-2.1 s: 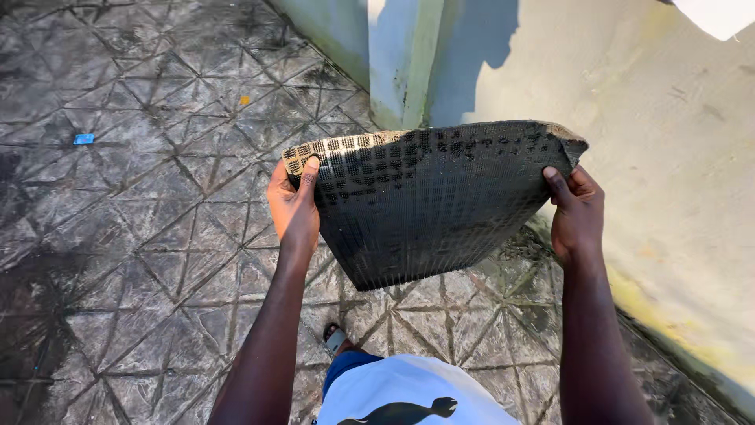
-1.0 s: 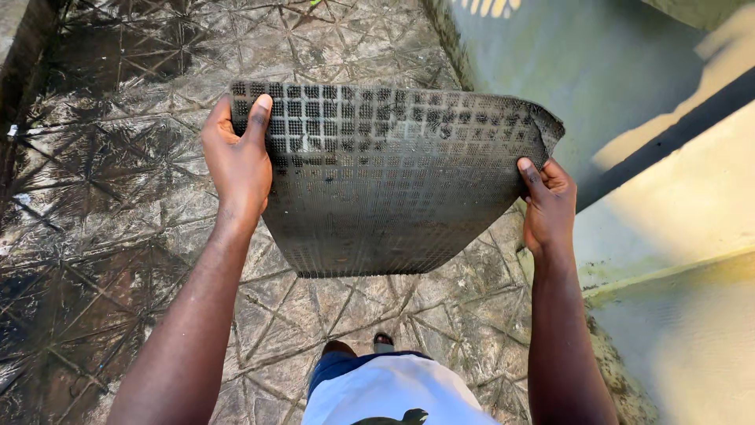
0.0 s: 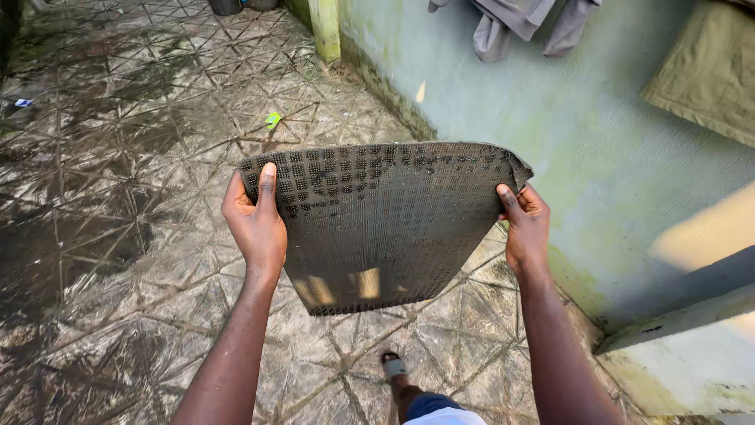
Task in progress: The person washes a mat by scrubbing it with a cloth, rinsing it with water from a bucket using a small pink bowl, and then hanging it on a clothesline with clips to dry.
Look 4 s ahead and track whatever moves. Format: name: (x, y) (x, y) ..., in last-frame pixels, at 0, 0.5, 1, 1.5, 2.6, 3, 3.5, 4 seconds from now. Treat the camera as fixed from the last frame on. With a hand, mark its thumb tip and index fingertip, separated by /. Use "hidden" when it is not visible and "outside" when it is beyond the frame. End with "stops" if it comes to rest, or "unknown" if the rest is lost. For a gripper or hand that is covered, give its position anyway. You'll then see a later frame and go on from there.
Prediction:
black rubber mat: (383, 224) (345, 87) (292, 40) outside outside outside outside outside
left hand: (268, 167)/(272, 174) (305, 35)/(302, 37) outside outside outside outside outside outside
right hand: (501, 188)/(499, 185) (438, 83)/(462, 67) (332, 14)/(336, 18) outside outside outside outside outside

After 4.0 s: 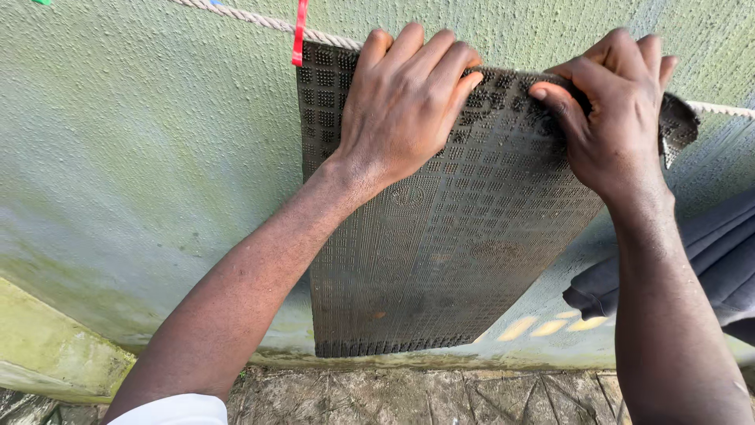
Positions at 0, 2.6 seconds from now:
black rubber mat: (454, 207) (425, 223)
left hand: (482, 81)/(467, 60) (487, 134)/(463, 103)

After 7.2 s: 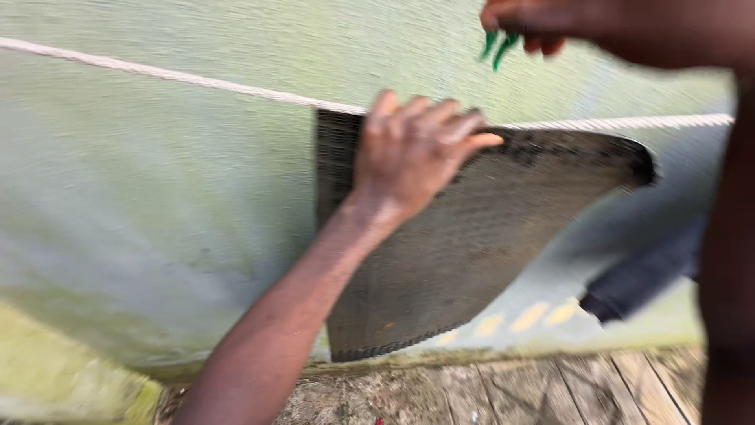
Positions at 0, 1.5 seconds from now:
black rubber mat: (454, 230) (426, 229)
left hand: (496, 148)/(476, 119) (483, 141)/(459, 123)

